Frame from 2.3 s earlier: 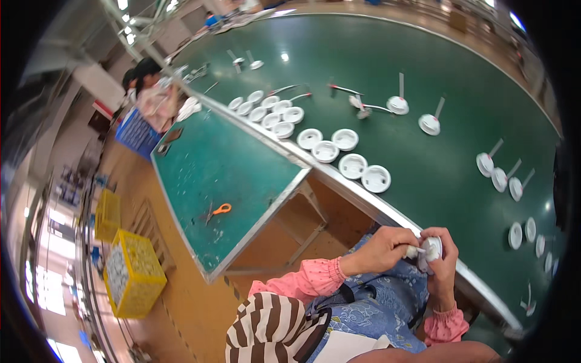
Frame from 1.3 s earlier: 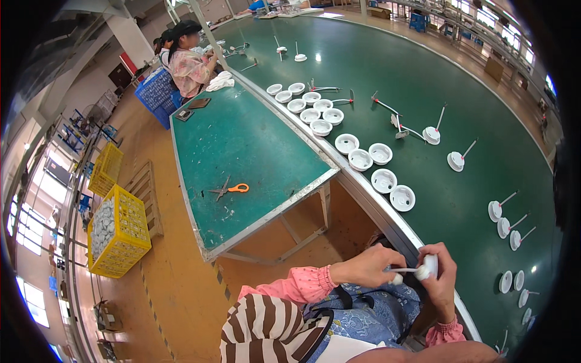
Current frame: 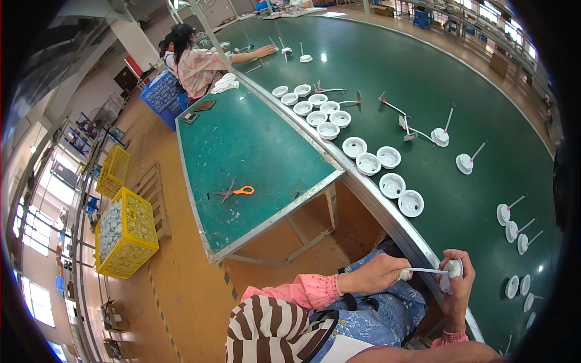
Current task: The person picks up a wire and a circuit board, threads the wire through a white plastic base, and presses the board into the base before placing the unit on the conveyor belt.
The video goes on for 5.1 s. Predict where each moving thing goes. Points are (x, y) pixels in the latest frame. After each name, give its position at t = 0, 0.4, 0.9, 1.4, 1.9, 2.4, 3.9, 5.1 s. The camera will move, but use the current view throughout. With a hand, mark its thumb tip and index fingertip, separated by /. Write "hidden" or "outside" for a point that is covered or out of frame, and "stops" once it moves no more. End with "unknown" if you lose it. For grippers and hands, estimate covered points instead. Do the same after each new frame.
white round base with fitted board and wire: (451, 272) (449, 264) (492, 204) (502, 205) stops
circuit board with white wire: (410, 136) (410, 136) (410, 136) (414, 138) (418, 140) (475, 254) (456, 283) (455, 285)
left hand: (405, 275)/(406, 278) (402, 268)/(407, 273) (491, 194)/(486, 190) (417, 136)/(419, 129) (408, 142)/(409, 138) (447, 252)/(459, 251) (410, 272)/(415, 266) (402, 280)/(399, 281)
right hand: (453, 270)/(447, 257) (447, 267)/(448, 244) (465, 310)/(467, 301) (457, 302)/(458, 295) (445, 290)/(445, 283) (471, 270)/(459, 256) (444, 291)/(453, 281) (448, 288)/(455, 282)

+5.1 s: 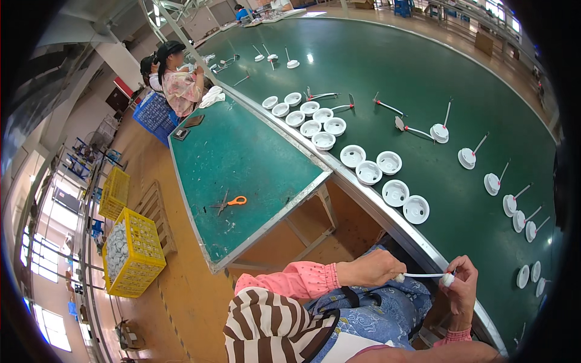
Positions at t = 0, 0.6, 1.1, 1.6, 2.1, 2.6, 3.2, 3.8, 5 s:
circuit board with white wire: (452, 274) (434, 275) (434, 282) (470, 280) (479, 289) (487, 280) (466, 266) (462, 265) (445, 285)
white round plastic base: (416, 210) (416, 210) (416, 210) (416, 210) (459, 228) (460, 236) (463, 247) (474, 263) (462, 284)
left hand: (397, 274)/(396, 275) (414, 280)/(421, 278) (411, 280)/(416, 282) (394, 226)/(413, 210) (440, 241)/(453, 208) (440, 246)/(462, 223) (441, 259)/(460, 230) (450, 276)/(472, 245) (429, 275)/(431, 277)
right hand: (446, 278)/(453, 270) (424, 284)/(431, 271) (443, 276)/(439, 269) (480, 275)/(476, 269) (487, 289)/(486, 280) (495, 283)/(495, 274) (472, 268)/(473, 261) (466, 274)/(470, 265) (436, 295)/(458, 268)

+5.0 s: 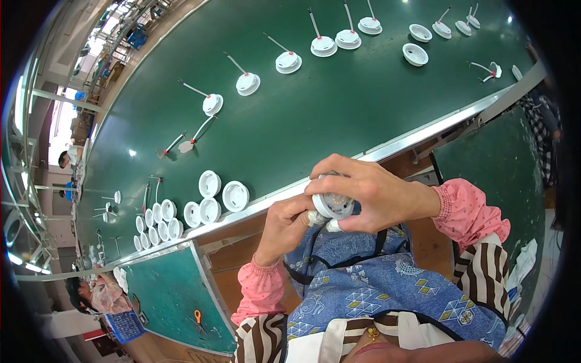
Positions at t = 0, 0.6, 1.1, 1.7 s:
circuit board with white wire: (337, 201) (344, 189) (340, 192) (346, 179)
white round plastic base: (333, 199) (341, 189) (338, 193) (343, 182)
left hand: (317, 212)/(322, 209) (329, 212)/(338, 216) (323, 212)/(330, 215) (333, 203)/(340, 204)
right hand: (339, 220)/(314, 192) (331, 204)/(320, 183) (329, 203)/(322, 189) (342, 207)/(323, 167)

